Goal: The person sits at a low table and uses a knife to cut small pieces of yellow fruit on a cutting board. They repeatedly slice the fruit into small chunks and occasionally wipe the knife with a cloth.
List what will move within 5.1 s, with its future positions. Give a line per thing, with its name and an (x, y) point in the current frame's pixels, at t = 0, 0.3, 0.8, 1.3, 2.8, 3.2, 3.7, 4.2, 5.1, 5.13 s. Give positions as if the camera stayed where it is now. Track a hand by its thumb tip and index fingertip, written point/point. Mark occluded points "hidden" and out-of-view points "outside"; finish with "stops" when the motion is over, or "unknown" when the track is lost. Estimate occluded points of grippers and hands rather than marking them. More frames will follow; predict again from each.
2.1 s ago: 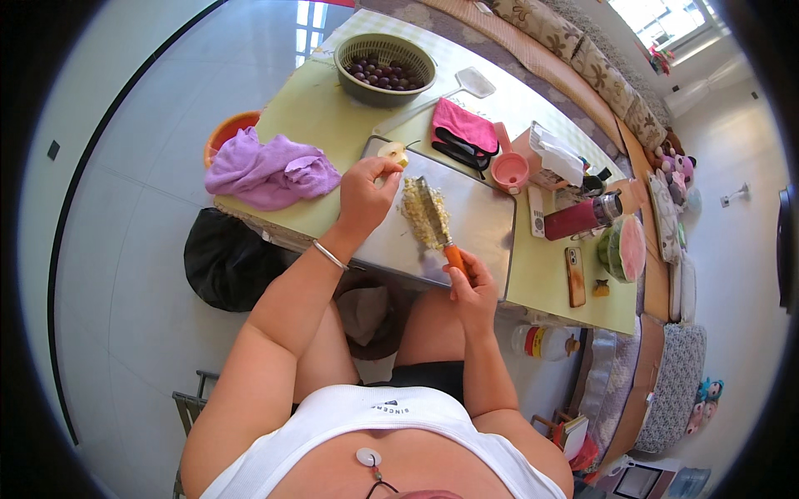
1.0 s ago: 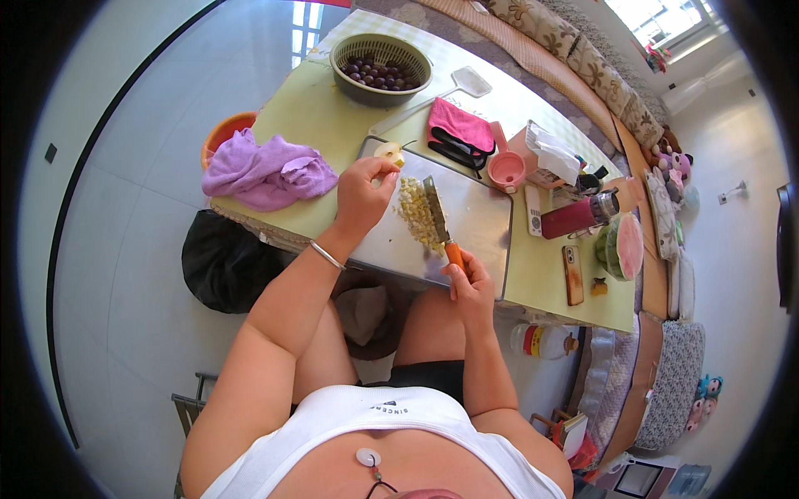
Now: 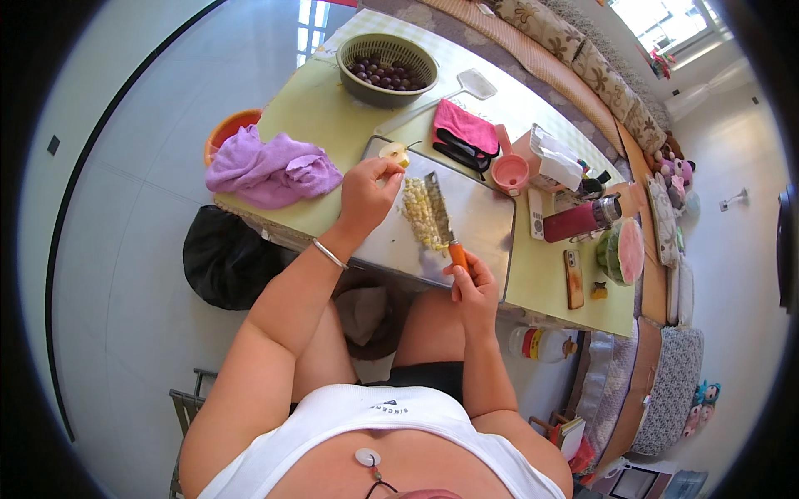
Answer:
orange-handled knife: (444, 226) (448, 224) (478, 228) (488, 228) (468, 216) (467, 214) (465, 210) (463, 209) (469, 213) (475, 227)
purple towel: (272, 168) (272, 168) (272, 168) (272, 168) (272, 168) (272, 168) (272, 168) (272, 168) outside hidden
left hand: (398, 175)/(399, 171) (397, 175)/(398, 171) (401, 178)/(399, 176) (404, 180)/(401, 178) (405, 210)/(408, 202) (397, 205)/(401, 195) (393, 205)/(392, 181) (309, 176)/(293, 141) (633, 469)/(665, 459) (644, 498)/(674, 485)
right hand: (456, 266)/(456, 248) (460, 265)/(459, 247) (480, 262)/(483, 248) (486, 259)/(496, 245) (466, 254)/(475, 240) (462, 250)/(472, 239) (457, 248)/(468, 237) (456, 248)/(468, 234) (464, 250)/(477, 235) (467, 251)/(479, 236)

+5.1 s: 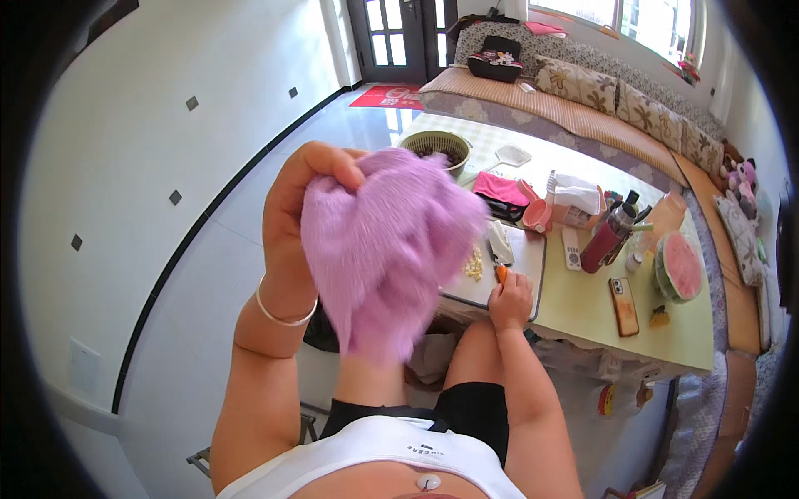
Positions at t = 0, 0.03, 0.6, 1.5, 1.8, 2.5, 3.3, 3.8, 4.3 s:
orange-handled knife: (501, 252) (507, 264) (499, 250) (499, 251) (498, 251) (498, 251) (480, 235) (485, 249) (475, 253)
purple towel: (390, 243) (392, 259) hidden (458, 492) (442, 478) (350, 216) (348, 220) (351, 219) hidden
left hand: (375, 213)/(355, 180) (377, 228)/(363, 190) outside (530, 482)/outside outside (348, 198)/(342, 181) (390, 237)/(358, 219) (392, 235)/(360, 217) unknown

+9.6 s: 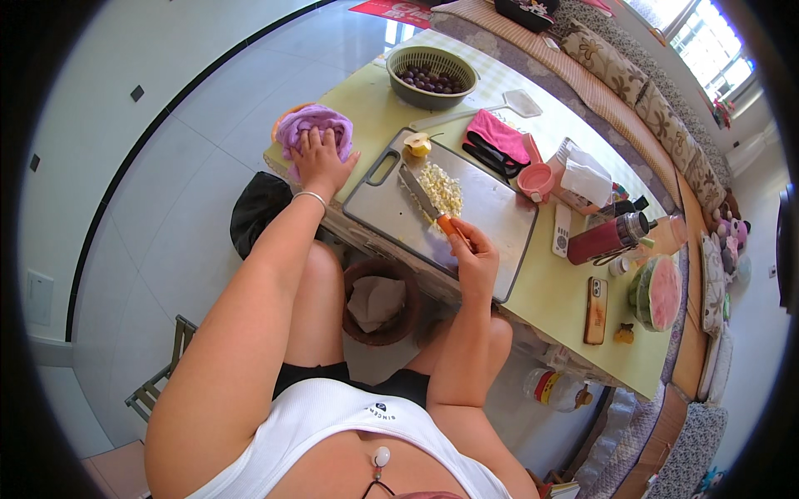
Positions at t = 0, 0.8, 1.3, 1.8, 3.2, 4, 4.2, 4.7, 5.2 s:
orange-handled knife: (429, 206) (431, 202) (434, 208) (438, 200) (459, 197) (460, 203) (468, 203) (474, 200) (467, 195)
right hand: (453, 235)/(454, 221) (452, 233)/(454, 219) (458, 235)/(458, 223) (460, 233)/(461, 221) (474, 232)/(478, 218) (477, 233)/(482, 220) (481, 233)/(486, 220) (485, 233)/(491, 220) (478, 230)/(483, 218)

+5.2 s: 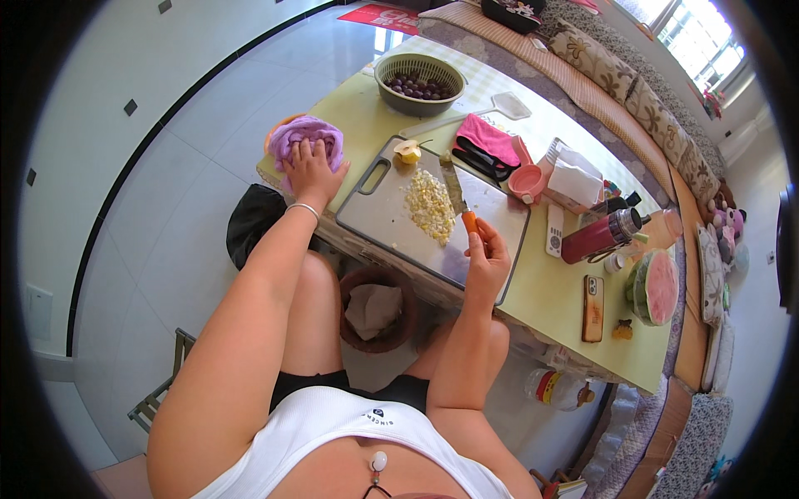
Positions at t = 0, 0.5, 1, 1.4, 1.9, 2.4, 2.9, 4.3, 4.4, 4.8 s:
orange-handled knife: (459, 200) (459, 202) (452, 204) (451, 206) (448, 208) (449, 206) (443, 212) (444, 207) (444, 208) (456, 212)
left hand: (344, 163)/(319, 141) (344, 164)/(320, 141) (344, 164)/(320, 141) (344, 163)/(320, 141) (344, 164)/(320, 141) (345, 160)/(334, 132) (438, 256)/(441, 220) (401, 183)/(419, 200) (401, 180)/(417, 196) (406, 178)/(410, 181)
right hand: (471, 234)/(476, 222) (473, 235)/(476, 224) (471, 235)/(473, 224) (471, 235)/(473, 224) (467, 237)/(470, 226) (456, 236)/(460, 220) (431, 244)/(444, 224) (432, 247)/(450, 223) (433, 248)/(452, 223) (446, 247)/(464, 225)

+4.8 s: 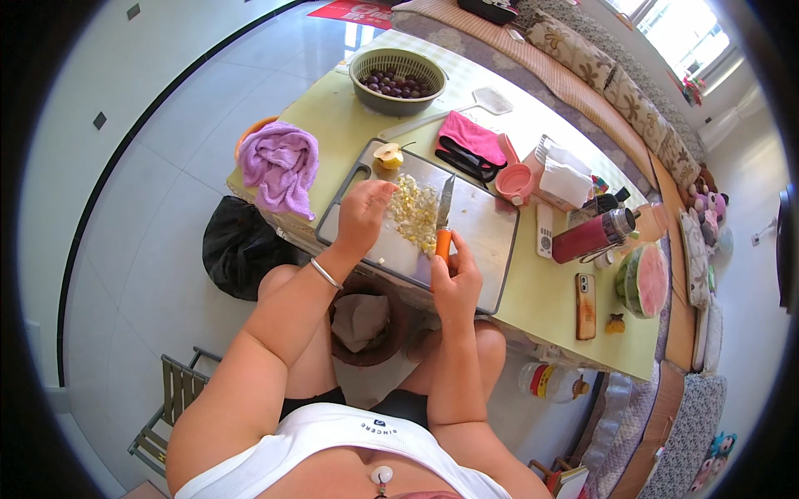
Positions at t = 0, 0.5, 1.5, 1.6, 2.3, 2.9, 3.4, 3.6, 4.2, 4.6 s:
orange-handled knife: (444, 220) (459, 219) (447, 215) (448, 217) (447, 216) (433, 211) (393, 224) (394, 222) (434, 213) (424, 219)
left hand: (389, 187)/(393, 189) (385, 181)/(390, 187) (396, 198)/(394, 200) (406, 235)/(400, 226) (385, 256)/(383, 246) (378, 203)/(380, 188) (350, 179)/(351, 172) (351, 179)/(352, 175) (362, 185)/(361, 182) (366, 184)/(366, 182)
right hand: (436, 258)/(453, 233) (453, 257)/(468, 233) (457, 261)/(464, 233) (457, 262)/(464, 234) (457, 260)/(465, 231) (439, 258)/(450, 229) (409, 268)/(414, 244) (409, 266)/(415, 244) (443, 254)/(452, 236) (438, 257)/(445, 238)

